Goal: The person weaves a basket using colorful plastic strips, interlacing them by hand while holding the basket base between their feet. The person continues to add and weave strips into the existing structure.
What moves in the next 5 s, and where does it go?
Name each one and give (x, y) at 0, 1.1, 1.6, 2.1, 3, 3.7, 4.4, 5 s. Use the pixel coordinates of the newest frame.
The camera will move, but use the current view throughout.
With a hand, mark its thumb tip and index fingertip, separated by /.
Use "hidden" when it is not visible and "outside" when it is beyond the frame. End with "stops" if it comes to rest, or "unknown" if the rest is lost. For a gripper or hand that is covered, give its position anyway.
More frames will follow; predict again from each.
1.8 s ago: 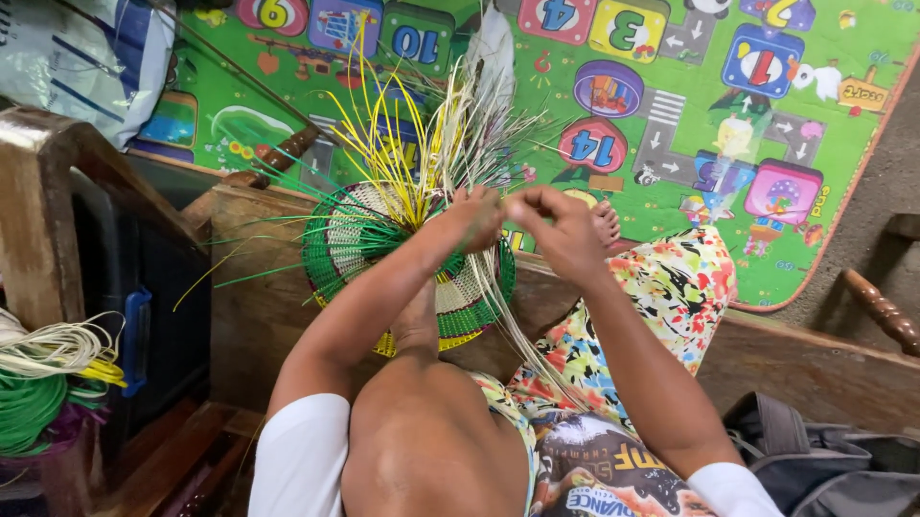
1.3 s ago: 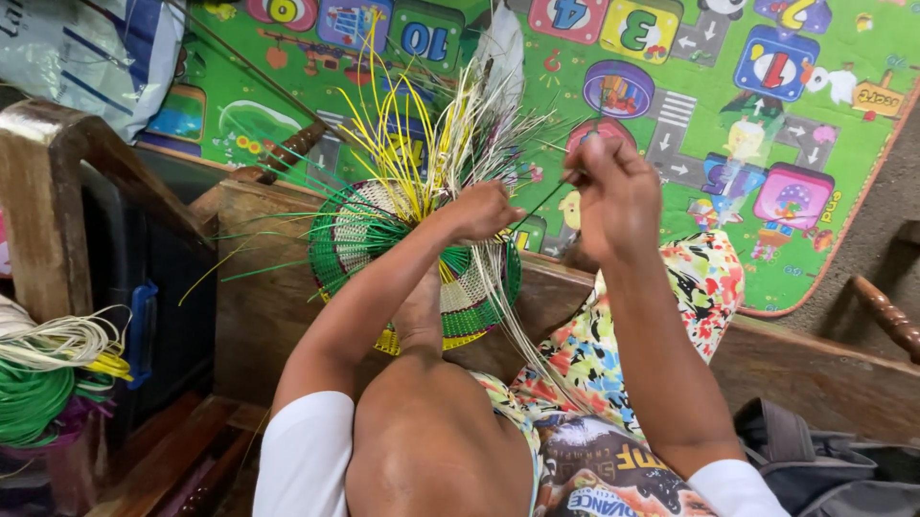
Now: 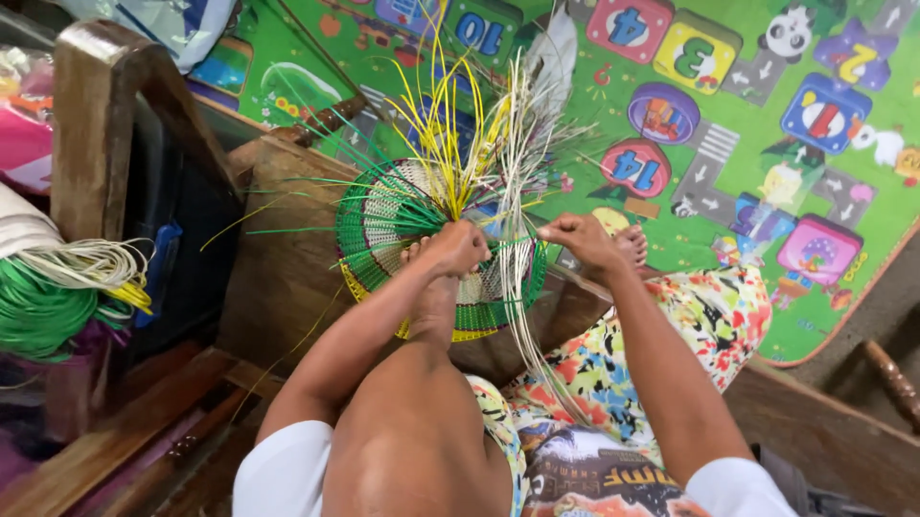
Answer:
bunch of white plastic strips: (515, 287) (515, 287) (515, 287) (513, 220) (516, 224) (519, 215) (526, 245) (538, 220)
green plastic strip: (510, 240) (515, 222) (500, 213) (505, 199) (493, 200) (433, 217) (517, 238) (508, 236)
left hand: (488, 255)/(486, 262) (485, 206)/(480, 218) (453, 225)/(448, 227) (488, 218)/(483, 215) (463, 218)/(460, 228) (384, 230)/(384, 237) (500, 228)/(492, 232) (552, 170)/(544, 189)
right hand: (532, 234)/(537, 231) (539, 245)/(538, 225) (540, 239)/(536, 219) (521, 210)/(522, 203) (509, 194)/(520, 189) (507, 188)/(521, 182) (541, 272)/(547, 257) (565, 243)/(564, 235)

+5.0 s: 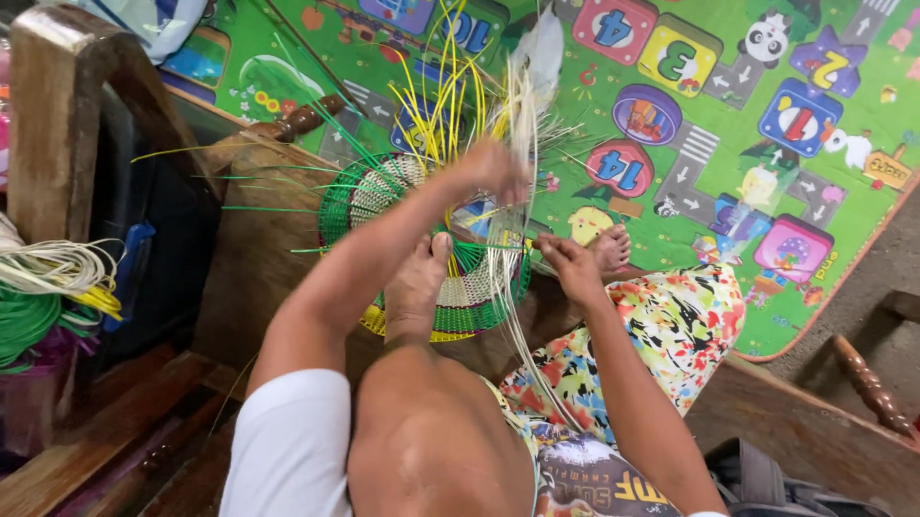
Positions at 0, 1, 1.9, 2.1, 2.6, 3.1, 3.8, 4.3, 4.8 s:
bunch of white plastic strips: (510, 230) (509, 267) (588, 175) (546, 165) (540, 166) (510, 192) (517, 176) stops
left hand: (524, 181)/(516, 199) (478, 245)/(471, 245) (482, 252)/(486, 253) (482, 252)/(486, 250) (486, 259)/(484, 248) (485, 241)/(475, 244) (496, 251)/(482, 241) (495, 239)/(488, 243) (504, 233)/(478, 242)
right hand: (538, 252)/(537, 244) (514, 295)/(534, 245) (654, 75)/(643, 88) (534, 230)/(543, 214) (531, 259)/(565, 159) (493, 248)/(503, 236) (497, 231)/(508, 221) (507, 242)/(527, 235) (499, 260)/(530, 228)

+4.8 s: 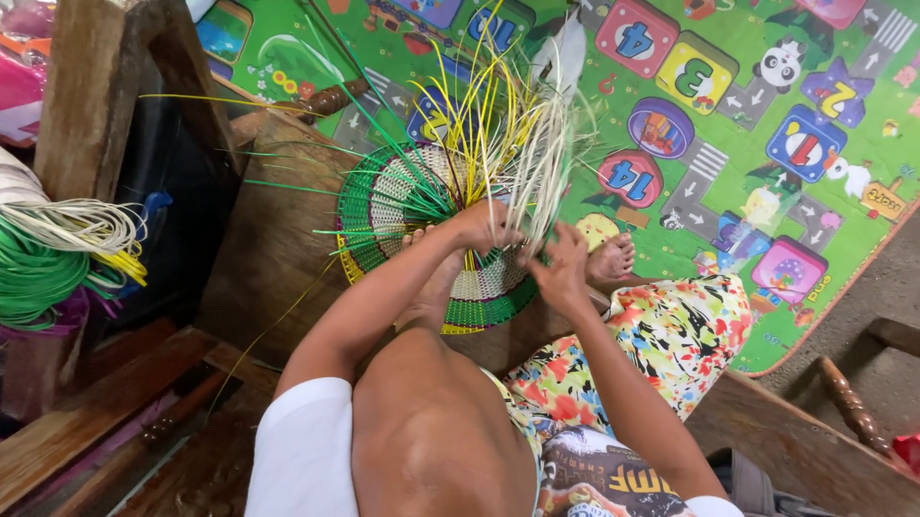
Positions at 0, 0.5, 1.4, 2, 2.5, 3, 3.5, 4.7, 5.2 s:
bunch of white plastic strips: (543, 187) (544, 187) (535, 180) (541, 182) (548, 182) (554, 192) (535, 193) (544, 211) (526, 277)
left hand: (524, 237)/(498, 245) (523, 248)/(503, 249) (527, 244)/(516, 245) (519, 247)/(507, 248) (520, 249)/(513, 251) (527, 254)/(518, 251) (528, 251)/(516, 251) (528, 215)/(530, 221) (530, 98)/(525, 108)
right hand: (516, 263)/(548, 234) (525, 256)/(559, 227) (528, 231)/(539, 227) (529, 230)/(542, 219) (539, 226)/(550, 227) (536, 258)/(541, 254) (536, 266)/(542, 263) (518, 272)/(508, 262) (629, 467)/(612, 462)

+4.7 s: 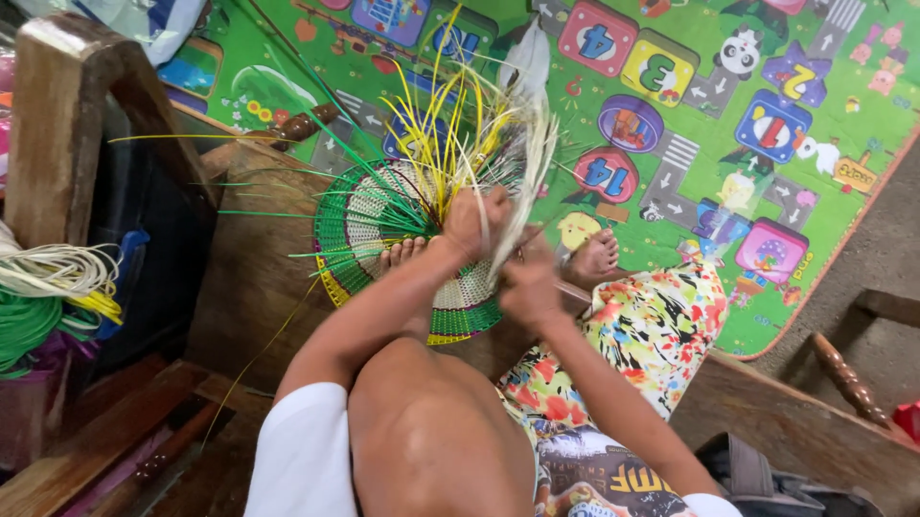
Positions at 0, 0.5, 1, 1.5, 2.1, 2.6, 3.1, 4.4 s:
bunch of white plastic strips: (520, 208) (509, 275) (523, 292) (506, 270) (495, 231) (509, 283) (504, 276) (498, 284)
green plastic strip: hidden hidden hidden (530, 172) (518, 204) (584, 174) (582, 216) (532, 234)
left hand: (505, 213)/(507, 220) (496, 99)/(492, 109) (543, 266)/(563, 202) (503, 262)/(487, 233) (503, 117)/(500, 135) (525, 264)/(523, 262) (524, 241)/(515, 244) (521, 237)/(511, 235)
right hand: (500, 270)/(490, 261) (627, 453)/(611, 450) outside/(845, 516) (518, 304)/(537, 252) (514, 263)/(516, 255) (621, 126)/(623, 110) (669, 140)/(672, 152) (548, 228)/(549, 240)

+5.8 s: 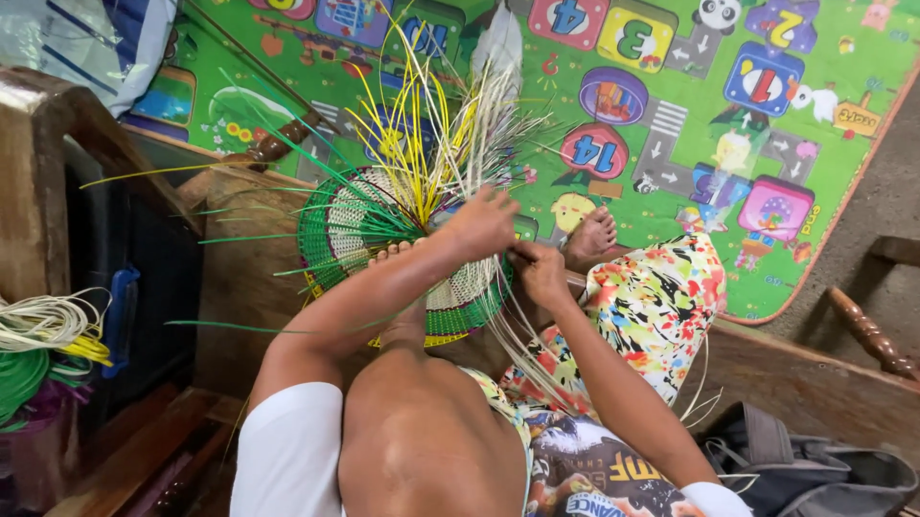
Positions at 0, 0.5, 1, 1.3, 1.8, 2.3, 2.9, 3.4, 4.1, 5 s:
green plastic strip: (503, 247) (544, 213) (520, 218) (539, 215) (513, 227) (500, 228) (490, 239) (421, 233) (425, 232) (482, 244)
left hand: (507, 240)/(500, 236) (510, 237)/(503, 237) (505, 228)/(500, 227) (509, 240)/(508, 223) (508, 220)/(505, 214) (514, 229)/(502, 251) (472, 248)/(471, 252) (342, 263)/(341, 263) (332, 256)/(328, 257) (473, 243)/(479, 229)
right hand: (502, 252)/(503, 243) (584, 175)/(583, 184) (528, 241)/(527, 249) (587, 177)/(583, 197) (514, 228)/(514, 235) (507, 243)/(508, 239) (513, 253)/(516, 241) (511, 238)/(504, 219) (509, 234)/(502, 215) (499, 253)/(519, 208)

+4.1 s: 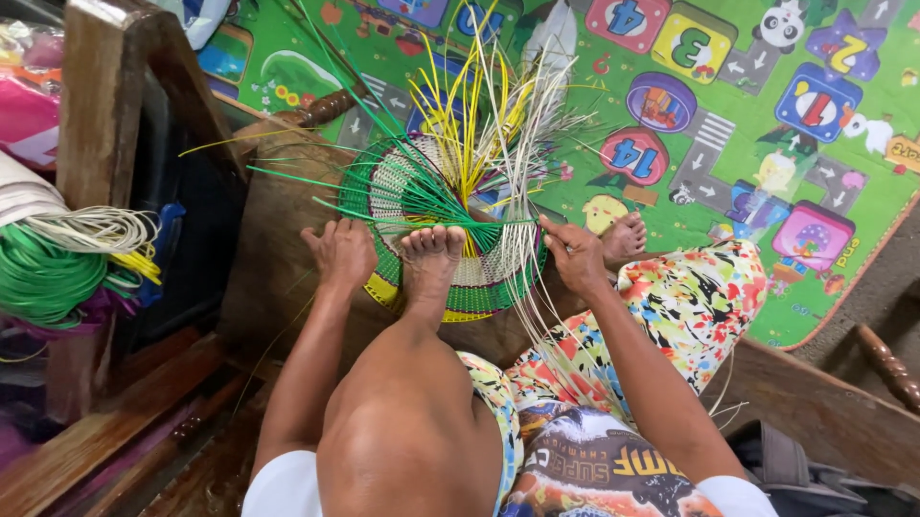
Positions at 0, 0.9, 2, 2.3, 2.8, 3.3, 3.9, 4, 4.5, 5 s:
bunch of white plastic strips: (519, 256) (515, 263) (620, 198) (567, 154) (524, 198) (530, 185) (522, 175) (535, 166) (529, 175) (530, 177)
green plastic strip: (460, 224) (514, 244) hidden hidden hidden hidden hidden hidden hidden hidden
left hand: (366, 236)/(362, 237) (506, 241)/(513, 228) (498, 245)/(505, 238) (506, 252)/(501, 242) (501, 234)/(498, 239) (506, 229)/(505, 237) (508, 230)/(504, 243) (507, 241)/(503, 245) (513, 229)/(514, 237) (517, 213)/(513, 236)
right hand: (543, 237)/(539, 217) (530, 255)/(556, 212) (615, 125)/(578, 106) (537, 216)/(589, 171) (498, 260)/(505, 259) (510, 249)/(530, 240) (506, 266)/(521, 247) (517, 232)/(545, 224) (517, 233)/(533, 221) (524, 257)/(527, 246)

